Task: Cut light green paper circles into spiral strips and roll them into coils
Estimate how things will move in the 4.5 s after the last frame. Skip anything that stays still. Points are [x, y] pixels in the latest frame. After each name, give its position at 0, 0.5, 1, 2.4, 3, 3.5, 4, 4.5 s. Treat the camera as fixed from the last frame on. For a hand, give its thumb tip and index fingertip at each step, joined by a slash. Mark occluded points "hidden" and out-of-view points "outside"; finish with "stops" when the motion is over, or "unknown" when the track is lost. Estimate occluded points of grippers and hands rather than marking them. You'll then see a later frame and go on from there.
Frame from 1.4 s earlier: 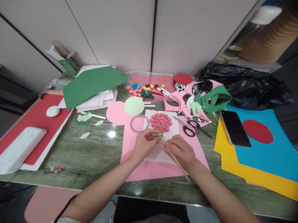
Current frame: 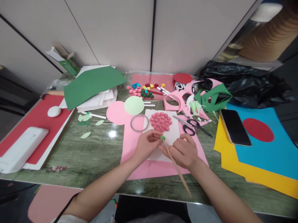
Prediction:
thin wooden stick: [177, 167] [199, 159] [179, 149] [180, 148] [180, 148] [180, 146] [175, 152] [175, 151]
right hand: [162, 145]/[174, 155] [183, 138]/[178, 127] [162, 139]/[162, 134] [164, 139]/[165, 132] [164, 140]/[164, 133] [165, 136]/[164, 134] [162, 140]/[162, 135] [163, 139]/[163, 135]

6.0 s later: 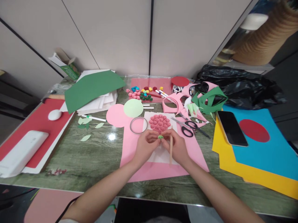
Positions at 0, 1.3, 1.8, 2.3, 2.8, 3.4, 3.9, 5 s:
light green paper coil: [160, 137] [161, 137] [161, 138] [160, 136] [161, 137] [161, 137] [154, 130] hidden
thin wooden stick: [171, 151] [171, 152] [169, 153] [170, 150] [172, 150] [172, 155] [186, 156] [191, 156]
left hand: [162, 140]/[158, 136] [161, 140]/[162, 136] [161, 140]/[160, 136] [161, 139]/[159, 136] [162, 139]/[161, 135] [159, 139]/[160, 134] [154, 130]/[152, 128] [137, 82]/[138, 82]
right hand: [160, 140]/[162, 136] [161, 140]/[162, 136] [163, 142]/[162, 137] [162, 139]/[163, 135] [161, 139]/[163, 134] [161, 140]/[162, 136] [168, 134]/[168, 134] [172, 133]/[168, 131]

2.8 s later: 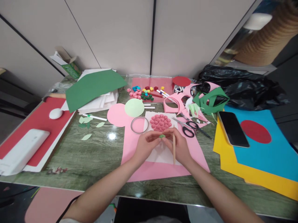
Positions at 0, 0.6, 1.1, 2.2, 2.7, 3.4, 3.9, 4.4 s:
light green paper coil: [162, 136] [162, 137] [155, 130] hidden hidden hidden hidden hidden
thin wooden stick: [174, 150] [172, 154] [182, 151] [183, 149] [184, 150] [218, 119] [229, 115] [243, 125]
light green paper circle: [135, 108] [135, 108] [135, 108] [135, 108] [135, 108] [133, 111] [133, 103] [141, 101]
left hand: [163, 139]/[163, 135] [160, 139]/[162, 134] [155, 130]/[153, 128] [139, 82]/[139, 81] [135, 77]/[135, 76] [132, 99]/[131, 97] [127, 90]/[127, 89] [128, 98]/[124, 92]
right hand: [163, 138]/[164, 134] [163, 139]/[163, 136] [170, 134]/[169, 133] [173, 133]/[169, 131] [176, 134]/[171, 131] [206, 118]/[206, 114] [223, 118]/[222, 116] [191, 125]/[190, 122]

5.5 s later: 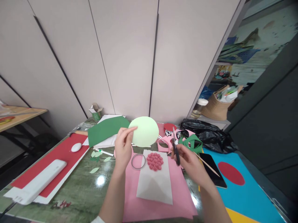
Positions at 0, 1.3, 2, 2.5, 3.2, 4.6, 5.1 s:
light green paper circle: [144, 131] [150, 129] [153, 128] [150, 127] [151, 128] [149, 128] [148, 130]
black-handled scissors: [176, 149] [168, 152] [172, 148] [171, 151] [171, 149] [168, 150] [167, 150]
left hand: [132, 132]/[137, 129] [143, 138]/[149, 136] [146, 140]/[152, 140] [143, 139]/[149, 137] [148, 141]/[152, 139] [148, 140]/[149, 136] [150, 142]/[149, 133]
right hand: [173, 154]/[172, 154] [167, 153]/[166, 159] [171, 150]/[171, 158] [170, 152]/[170, 161] [170, 151]/[170, 159] [167, 153]/[166, 160] [166, 153]/[166, 162]

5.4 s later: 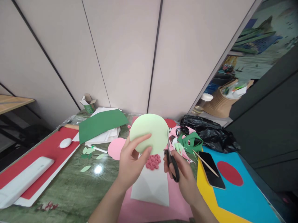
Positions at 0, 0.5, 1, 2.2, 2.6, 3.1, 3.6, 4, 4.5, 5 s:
light green paper circle: [149, 134] [149, 133] [148, 131] [152, 132] [152, 131] [152, 130] [155, 133] [154, 133] [153, 130] [152, 128]
right hand: [169, 159]/[168, 168] [169, 159]/[168, 169] [168, 160]/[167, 169] [169, 159]/[168, 166] [169, 158]/[168, 167] [169, 159]/[168, 167] [170, 158]/[167, 162] [169, 158]/[165, 162] [170, 159]/[170, 167] [169, 159]/[167, 164]

